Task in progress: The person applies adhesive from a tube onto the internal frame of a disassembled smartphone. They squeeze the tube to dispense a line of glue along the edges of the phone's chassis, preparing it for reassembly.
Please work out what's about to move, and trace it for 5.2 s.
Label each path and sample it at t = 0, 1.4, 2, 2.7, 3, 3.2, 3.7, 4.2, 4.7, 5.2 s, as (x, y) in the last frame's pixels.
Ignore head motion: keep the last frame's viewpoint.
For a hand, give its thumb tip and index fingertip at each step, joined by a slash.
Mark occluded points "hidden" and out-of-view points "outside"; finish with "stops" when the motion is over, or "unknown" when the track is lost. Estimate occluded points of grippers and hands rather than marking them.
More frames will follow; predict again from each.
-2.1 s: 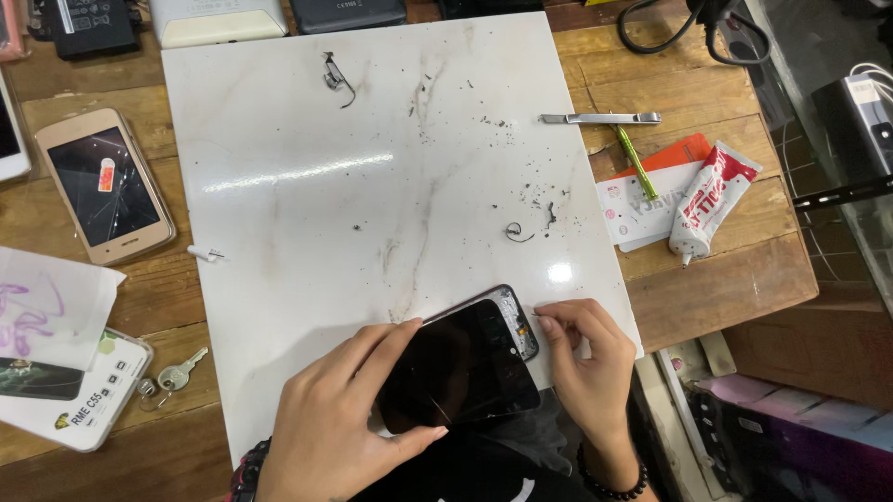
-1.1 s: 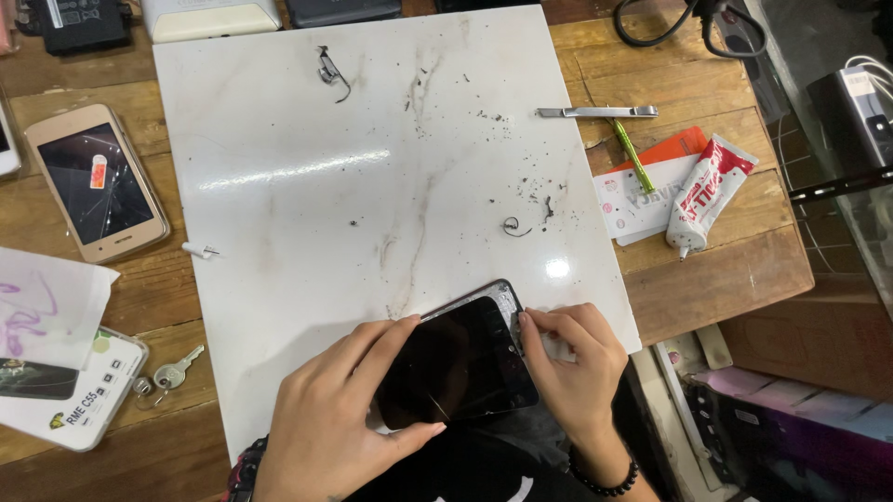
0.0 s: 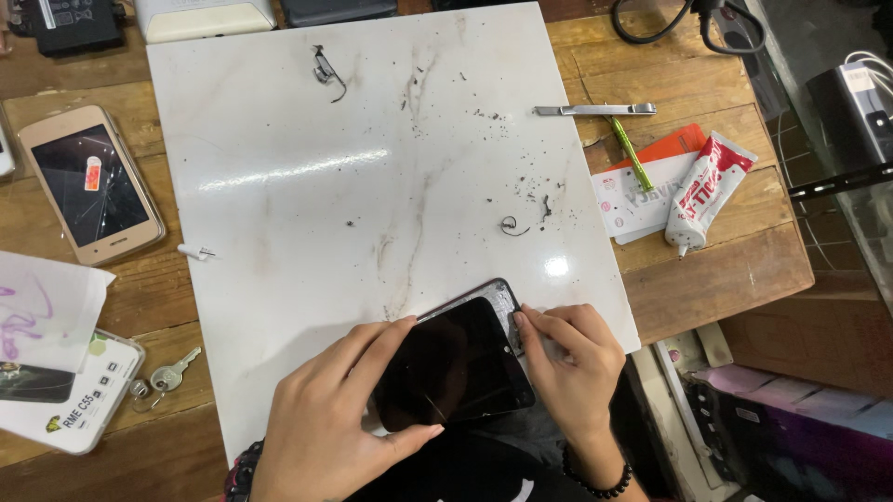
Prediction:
right hand: (519, 315)/(527, 311) (513, 318)/(526, 317) (523, 319)/(533, 318) (559, 319)/(566, 324) (564, 313)/(562, 306) (550, 317)/(553, 300) (537, 300)/(526, 269) (531, 308)/(534, 267) (528, 303)/(542, 271) (530, 307)/(549, 277)

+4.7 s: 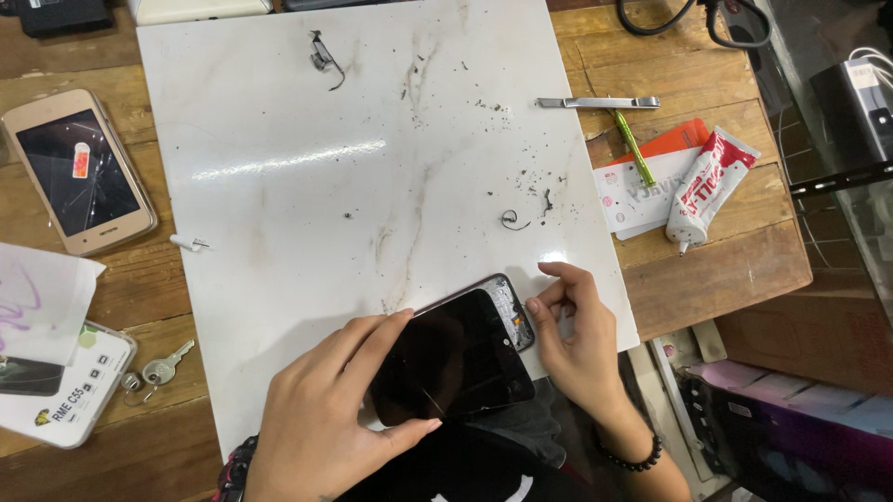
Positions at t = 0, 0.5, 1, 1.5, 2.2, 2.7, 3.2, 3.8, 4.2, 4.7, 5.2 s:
right hand: (530, 298)/(544, 266) (532, 302)/(551, 272) (531, 304)/(562, 283) (525, 306)/(559, 287) (525, 307)/(565, 293) (525, 308)/(568, 290) (527, 309)/(574, 285) (522, 311)/(574, 284) (526, 319)/(548, 296) (523, 336)/(528, 308) (519, 336)/(523, 308)

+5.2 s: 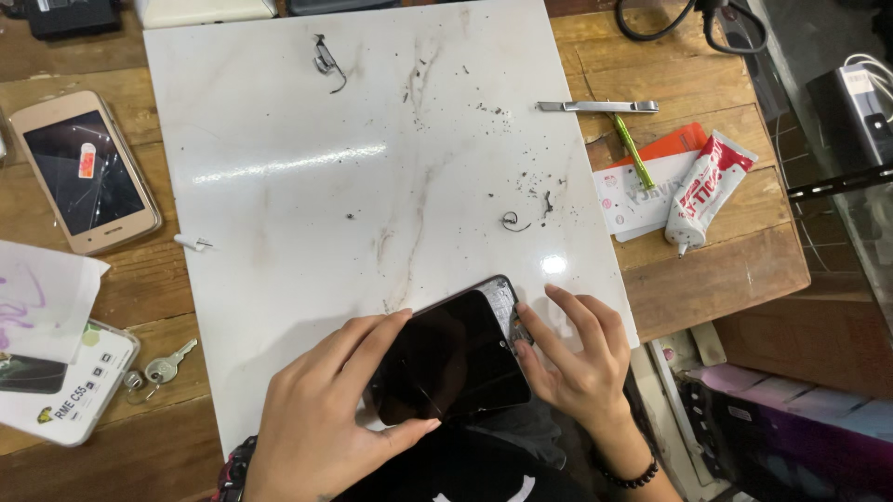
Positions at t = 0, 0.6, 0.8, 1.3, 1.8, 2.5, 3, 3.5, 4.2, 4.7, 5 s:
red and white T7000 glue tube: (707, 190) (707, 190) (707, 190) (707, 190) (707, 190) (707, 190) (707, 190) (707, 190) (707, 190) (722, 180) (746, 187)
right hand: (518, 336)/(521, 307) (526, 336)/(533, 307) (519, 341)/(528, 313) (513, 348)/(521, 313) (517, 342)/(530, 305) (512, 348)/(523, 305) (526, 348)/(533, 313) (559, 333)/(562, 307) (764, 254)/(767, 244) (686, 199)/(769, 184) (701, 200)/(716, 193)

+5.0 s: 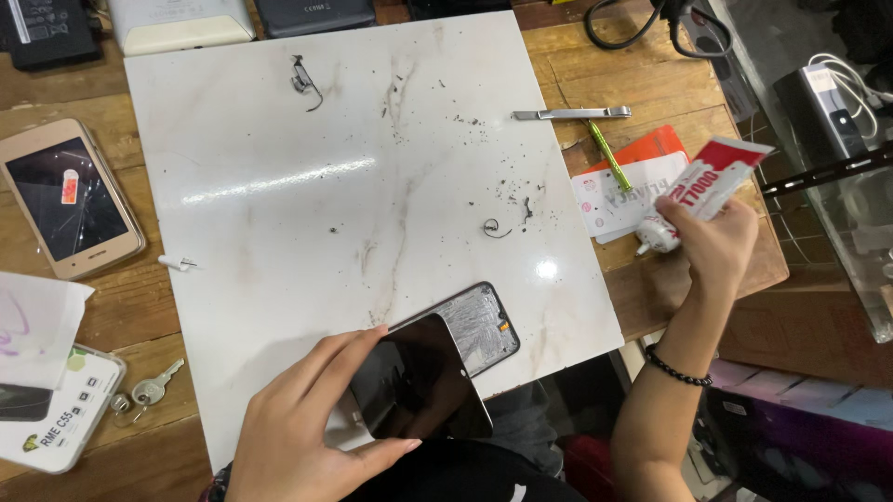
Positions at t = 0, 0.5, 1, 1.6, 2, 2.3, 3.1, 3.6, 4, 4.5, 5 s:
black phone screen panel: (416, 385) (412, 387) (415, 384) (419, 384) (422, 383) (443, 369) (438, 362) (442, 361) (435, 362) (439, 358) (432, 356)
red and white T7000 glue tube: (706, 191) (751, 249) (748, 261) (677, 326) (694, 334) (763, 318) (748, 341) (748, 379) (754, 377) (730, 383) (615, 386)
left hand: (413, 448)/(380, 329) (412, 445)/(377, 336) (415, 443)/(379, 333) (416, 442)/(382, 335) (419, 442)/(384, 335) (434, 426)/(398, 327) (434, 422)/(417, 321) (435, 417)/(432, 320) (432, 421)/(431, 323) (440, 417)/(432, 327) (479, 433)/(463, 397)
right hand: (669, 204)/(682, 197) (694, 231)/(702, 215) (689, 237)/(694, 227) (653, 277)/(653, 271) (675, 282)/(676, 274) (719, 275)/(726, 261) (709, 294)/(727, 283) (707, 328)/(725, 318) (707, 326)/(717, 315) (663, 338)/(662, 313) (559, 355)/(543, 328)

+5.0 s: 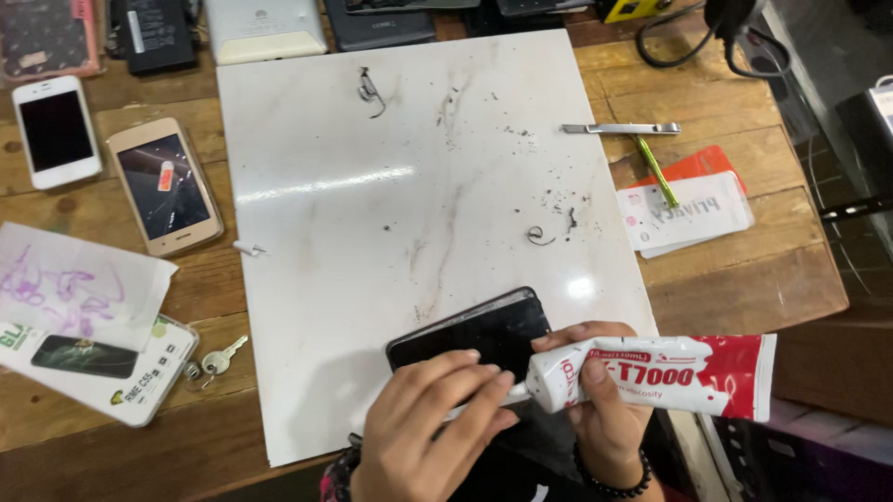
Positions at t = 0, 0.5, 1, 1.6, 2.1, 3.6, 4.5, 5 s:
red and white T7000 glue tube: (650, 376) (643, 395) (664, 429) (711, 373) (688, 338) (789, 320) (767, 300) (764, 302)
left hand: (515, 418)/(503, 380) (514, 417)/(497, 421) (513, 442)/(501, 446) (438, 432)/(425, 450) (427, 443)/(423, 425) (299, 278)/(287, 268) (328, 403)/(318, 397) (454, 329)/(452, 312)
right hand: (596, 357)/(580, 331) (594, 383)/(573, 354) (610, 417)/(588, 383) (665, 359)/(650, 331) (664, 326)/(641, 303) (760, 277)/(757, 266) (732, 265)/(760, 265) (729, 285)/(769, 275)

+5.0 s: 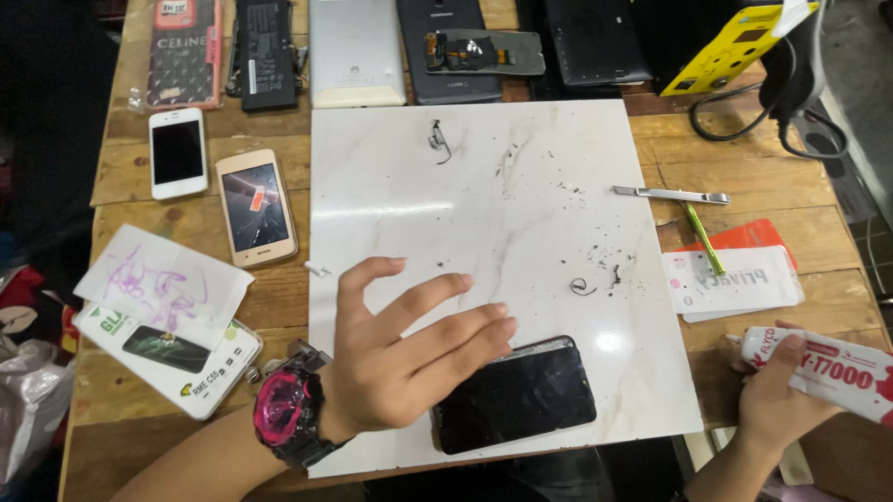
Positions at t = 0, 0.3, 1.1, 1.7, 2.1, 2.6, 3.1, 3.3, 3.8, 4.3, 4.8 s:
red and white T7000 glue tube: (829, 374) (839, 379) (837, 376) (859, 381) (857, 378) (860, 373) (861, 377) (862, 375) outside (783, 203) (656, 190)
left hand: (506, 351)/(506, 334) (541, 358)/(530, 349) (542, 357)/(525, 342) (527, 403)/(453, 417) (516, 379)/(499, 366) (488, 375)/(495, 354) (456, 430)/(479, 392) (459, 364)/(454, 337) (343, 377)/(355, 361) (462, 321)/(452, 276) (546, 220)/(557, 146)
right hand: (787, 352)/(833, 346) (800, 341)/(806, 340) (794, 341)/(797, 343) (811, 338)/(809, 334) (811, 337)/(801, 331) (818, 334)/(803, 328) (817, 334)/(805, 329) (815, 333)/(805, 327) outside (760, 207)/(729, 178) (754, 197)/(726, 170)

